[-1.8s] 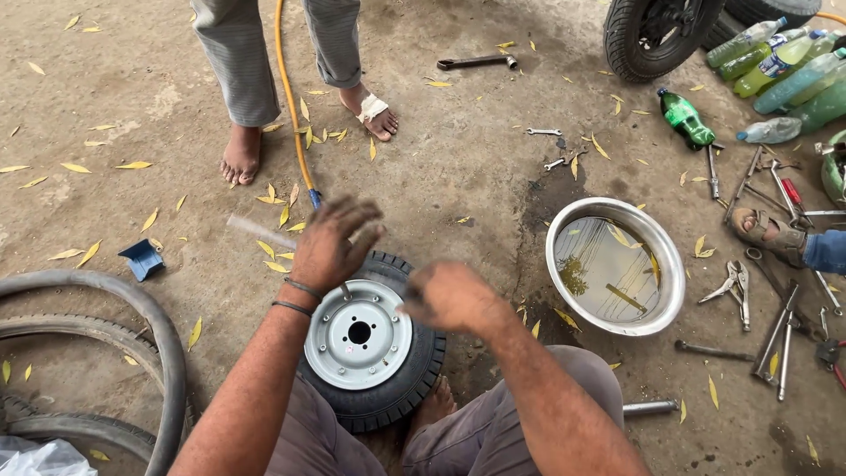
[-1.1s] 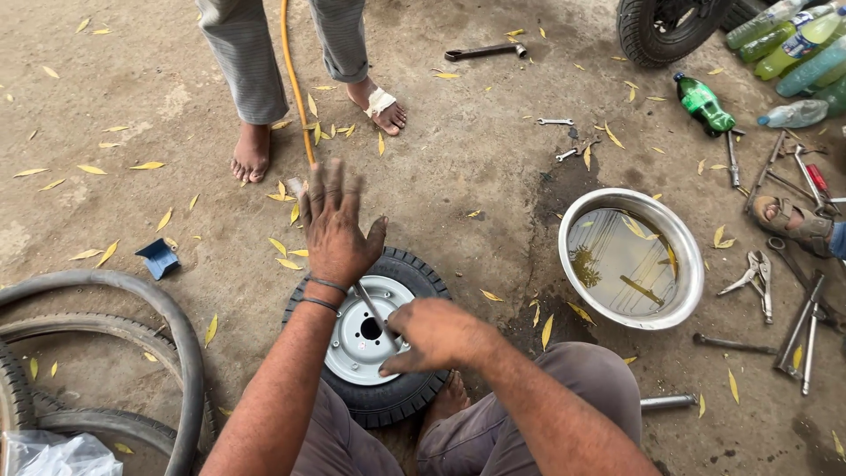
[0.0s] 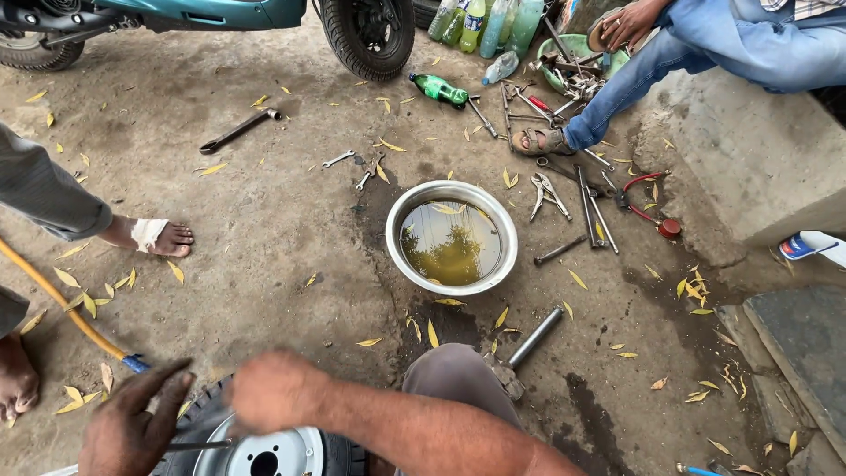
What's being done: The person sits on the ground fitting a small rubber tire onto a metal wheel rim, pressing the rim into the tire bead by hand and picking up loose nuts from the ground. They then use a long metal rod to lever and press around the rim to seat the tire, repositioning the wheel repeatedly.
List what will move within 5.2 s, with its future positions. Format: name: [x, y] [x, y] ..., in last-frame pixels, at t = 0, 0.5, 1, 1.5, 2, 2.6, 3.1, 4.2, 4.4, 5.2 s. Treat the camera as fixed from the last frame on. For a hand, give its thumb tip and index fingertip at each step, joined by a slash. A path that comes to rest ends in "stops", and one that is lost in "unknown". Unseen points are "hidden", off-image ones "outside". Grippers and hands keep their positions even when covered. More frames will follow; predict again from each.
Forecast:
long metal T-handle socket wrench: [165, 430] [128, 455] [142, 449] [132, 460] [160, 437] [126, 426] [142, 419] [143, 439] [141, 441] [187, 415]
left hand: [188, 388]/[176, 365] [185, 421]/[199, 389] [138, 384]/[90, 377] [169, 390]/[162, 371] [192, 426]/[190, 389] [162, 404]/[144, 354] [182, 394]/[163, 378] [172, 369]/[165, 369] [176, 366]/[171, 363] outside
right hand: [236, 441]/[247, 409] [210, 444]/[207, 404] outside outside/[248, 452] [217, 416]/[224, 369] [219, 420]/[227, 374] [232, 403]/[206, 330] [222, 455]/[259, 446] [220, 455]/[256, 443] [270, 417]/[291, 423]

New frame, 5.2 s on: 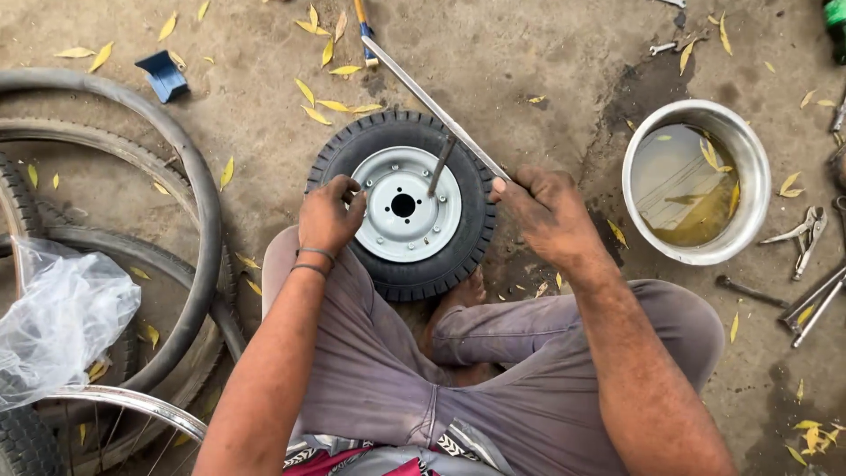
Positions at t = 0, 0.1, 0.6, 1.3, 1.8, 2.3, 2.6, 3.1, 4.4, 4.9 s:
long metal T-handle socket wrench: [443, 119] [460, 129] [484, 134] [474, 157] [470, 147] [468, 157] [459, 157] [460, 132] [444, 154] [492, 150]
left hand: [361, 198]/[354, 193] [367, 199]/[358, 197] [367, 200]/[362, 196] [500, 199]/[516, 190] [477, 160]/[485, 118] [489, 164]/[472, 116] [457, 153]/[476, 151] [482, 154]/[503, 138] [479, 139]/[463, 71] [528, 137]/[525, 89]
right hand: [498, 185]/[498, 205] [511, 193]/[510, 211] [517, 198]/[517, 218] [443, 307]/[454, 282] [438, 291]/[446, 262] [442, 290]/[449, 262] [439, 292]/[447, 265] [438, 292]/[448, 265] [435, 298]/[442, 269] [438, 300]/[443, 273]

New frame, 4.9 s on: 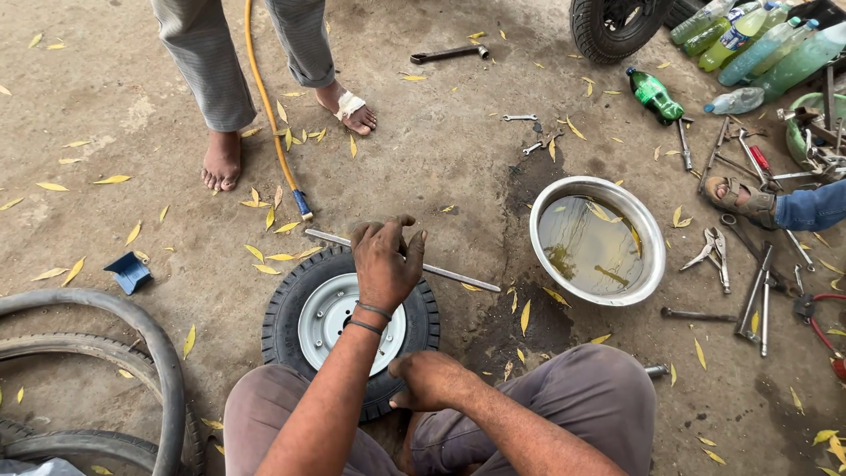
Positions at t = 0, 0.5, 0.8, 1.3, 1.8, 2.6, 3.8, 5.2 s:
long metal T-handle socket wrench: [399, 260] [394, 264] [392, 272] [396, 281] [393, 281] [294, 296] [267, 328] [259, 311]
left hand: [424, 243]/[409, 212] [402, 245]/[331, 219] [402, 261]/[372, 215] [325, 327]/[316, 321] [328, 319]/[322, 315] [326, 332]/[322, 327] [316, 294]/[299, 283] [313, 289]/[278, 260]
right hand: [398, 406]/[400, 378] [397, 408]/[400, 380] [399, 401]/[403, 376] [397, 298]/[379, 275] [367, 284]/[388, 278] [285, 307]/[290, 293] [445, 245]/[451, 232] [433, 295]/[439, 268]

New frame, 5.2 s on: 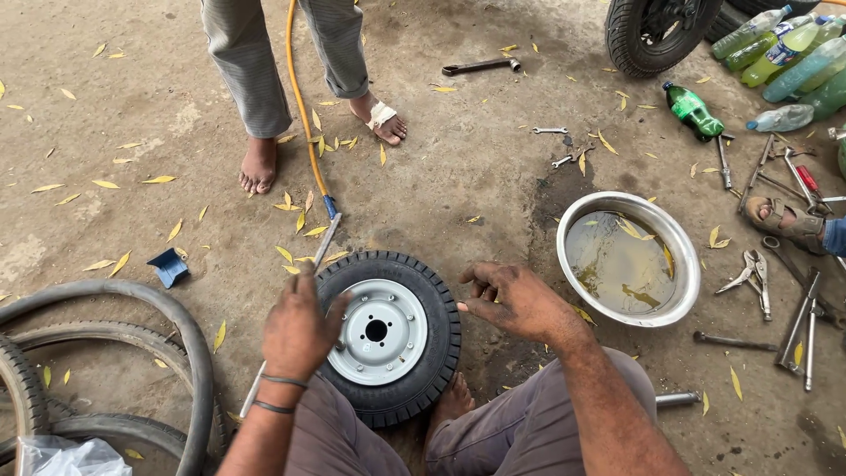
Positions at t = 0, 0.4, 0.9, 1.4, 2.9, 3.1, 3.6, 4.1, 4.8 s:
long metal T-handle socket wrench: [291, 315] [332, 301] [297, 314] [290, 299] [304, 302] [332, 303] [369, 318] [352, 364] [330, 340]
left hand: [342, 295]/[311, 266] [332, 271]/[286, 243] [337, 294]/[313, 279] [317, 290]/[276, 239] [353, 268]/[340, 271] [374, 268]/[361, 266] [311, 312]/[303, 295] [370, 372]/[367, 364] [333, 349]/[336, 327]
right hand: [461, 308]/[467, 282] [456, 314]/[462, 287] [468, 309]/[471, 280] [459, 315]/[464, 285] [342, 341]/[368, 365] [349, 360]/[373, 384] [398, 364]/[412, 394] [397, 403]/[421, 422] [468, 331]/[476, 324]

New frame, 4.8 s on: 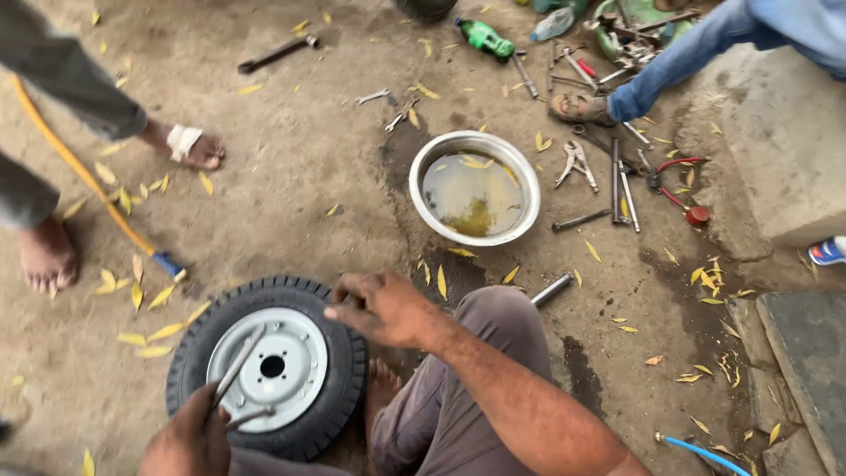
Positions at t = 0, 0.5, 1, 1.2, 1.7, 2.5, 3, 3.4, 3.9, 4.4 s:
long metal T-handle socket wrench: [214, 401] [182, 390] [154, 381] [143, 378] [159, 385] [198, 401] [214, 398] [216, 365] [220, 411] [180, 427]
left hand: [221, 407]/[216, 384] [197, 381]/[193, 363] [224, 370]/[214, 349] [199, 369]/[190, 345] [216, 372]/[203, 344] [205, 371]/[149, 371] [205, 367]/[92, 371] [230, 383]/[175, 331] [265, 429]/[187, 401] [183, 391]/[159, 380]
right hand: [334, 323]/[344, 312] [355, 308]/[366, 300] [355, 318]/[367, 302] [355, 324]/[366, 309] [356, 326]/[368, 309] [368, 328]/[373, 312] [370, 332]/[376, 315] [369, 331]/[375, 314] [172, 380]/[186, 360] [240, 393]/[272, 355]

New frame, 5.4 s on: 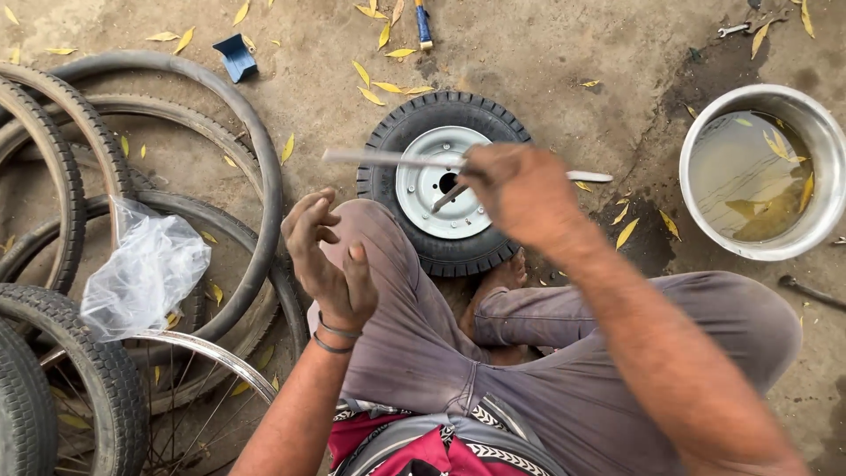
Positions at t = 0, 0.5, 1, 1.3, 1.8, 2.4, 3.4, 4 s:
long metal T-handle socket wrench: [476, 167] [549, 120] [521, 127] [491, 107] [509, 66] [510, 88] [491, 80] [514, 99]
left hand: [366, 232]/[336, 195] [398, 219]/[390, 201] [407, 215]/[399, 205] [508, 115]/[445, 87] [552, 82]/[561, 47] [533, 85]/[486, 21] [498, 17]/outside [574, 73]/[592, 48]
right hand: [464, 180]/[478, 178] [539, 126]/[552, 130] [508, 138]/[517, 121] [562, 134]/[580, 112] [640, 117]/[654, 98] [628, 139]/[639, 119] [509, 176]/[538, 169] [560, 193]/[582, 192]

